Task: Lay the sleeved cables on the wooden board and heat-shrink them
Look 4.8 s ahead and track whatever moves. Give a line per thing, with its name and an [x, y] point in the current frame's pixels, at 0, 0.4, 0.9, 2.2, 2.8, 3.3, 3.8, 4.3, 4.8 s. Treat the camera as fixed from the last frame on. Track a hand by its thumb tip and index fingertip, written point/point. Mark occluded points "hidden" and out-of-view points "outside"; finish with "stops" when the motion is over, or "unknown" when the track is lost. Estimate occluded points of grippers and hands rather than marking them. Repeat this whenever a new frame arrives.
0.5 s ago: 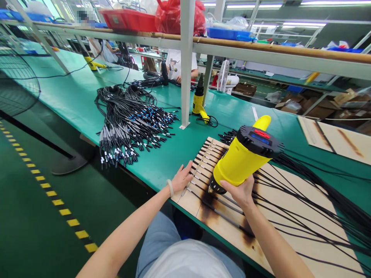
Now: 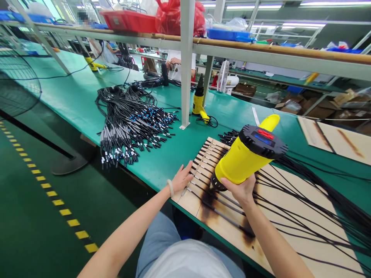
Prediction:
yellow and black heat gun: [245, 158] [246, 159] [247, 163] [250, 165] [248, 171] [244, 174] [242, 171] [240, 176] [241, 171]
right hand: [220, 178]/[231, 168] [221, 177]/[232, 167] [224, 180]/[233, 168] [224, 187]/[234, 174] [217, 193]/[224, 184] [214, 193]/[222, 183] stops

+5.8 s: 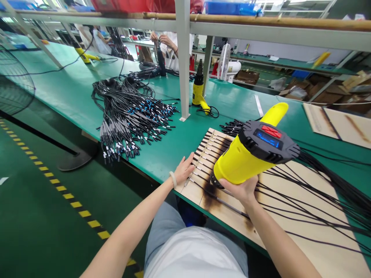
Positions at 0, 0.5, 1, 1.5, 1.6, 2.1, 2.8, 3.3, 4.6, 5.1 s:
yellow and black heat gun: [246, 157] [246, 154] [244, 157] [242, 154] [245, 149] [247, 149] [245, 147] [251, 141] [283, 119] [281, 118]
right hand: [218, 180]/[225, 170] [220, 175]/[229, 164] [220, 176]/[229, 162] [218, 174]/[229, 158] [219, 169]/[232, 155] [221, 169]/[233, 157] [222, 167]/[234, 154] [228, 162]/[241, 148] [263, 130]/[285, 118] [263, 130]/[286, 117]

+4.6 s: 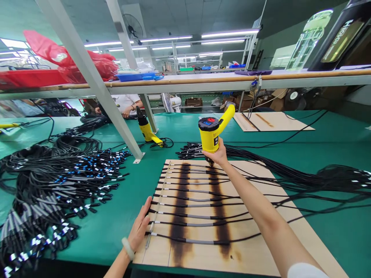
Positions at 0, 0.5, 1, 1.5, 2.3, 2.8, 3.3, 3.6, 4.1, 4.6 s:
yellow and black heat gun: [210, 138] [209, 137] [210, 137] [213, 137] [215, 137] [215, 139] [213, 142] [217, 139] stops
right hand: [202, 151]/[212, 136] [201, 152]/[213, 136] [203, 152]/[213, 137] [204, 151]/[214, 138] [205, 151]/[216, 138] [205, 154]/[216, 141] [204, 156]/[214, 141] [208, 153]/[218, 141] stops

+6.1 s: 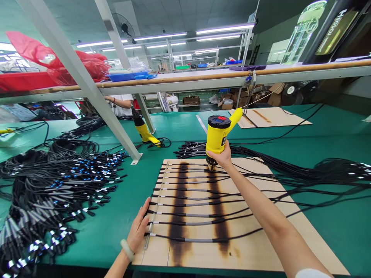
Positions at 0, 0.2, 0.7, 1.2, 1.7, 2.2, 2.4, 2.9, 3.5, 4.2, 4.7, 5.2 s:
yellow and black heat gun: [217, 137] [215, 138] [215, 134] [216, 134] [214, 142] [218, 143] [218, 143] [219, 143] stops
right hand: [207, 152]/[218, 140] [206, 152]/[217, 140] [205, 148]/[216, 136] [206, 148]/[217, 137] [204, 157]/[215, 145] [207, 158]/[218, 146] [207, 158]/[218, 146] [208, 158]/[219, 146] stops

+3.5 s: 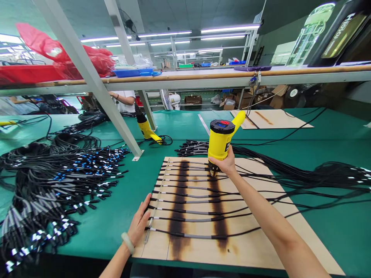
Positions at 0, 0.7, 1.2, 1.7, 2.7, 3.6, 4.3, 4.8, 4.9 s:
yellow and black heat gun: [220, 143] [223, 145] [223, 145] [222, 144] [219, 152] [227, 154] [228, 155] stops
right hand: [208, 158]/[220, 146] [211, 159]/[222, 147] [211, 160]/[222, 148] [211, 158]/[222, 147] [207, 172]/[218, 155] [213, 173]/[225, 158] [214, 175]/[227, 159] stops

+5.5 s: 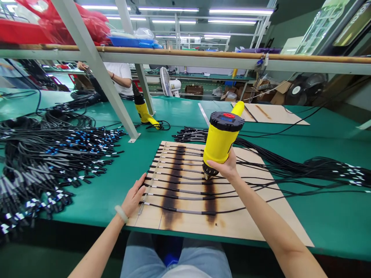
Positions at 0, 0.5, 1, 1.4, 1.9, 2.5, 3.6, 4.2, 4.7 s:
yellow and black heat gun: [221, 142] [226, 140] [226, 141] [226, 140] [226, 140] [235, 142] [231, 145] [232, 146] [228, 137]
right hand: [206, 161]/[217, 144] [210, 160]/[222, 143] [211, 160]/[222, 145] [211, 159]/[222, 143] [211, 159]/[222, 144] [217, 161]/[228, 148] [215, 165]/[227, 148] [215, 166]/[227, 149] [211, 155]/[225, 141]

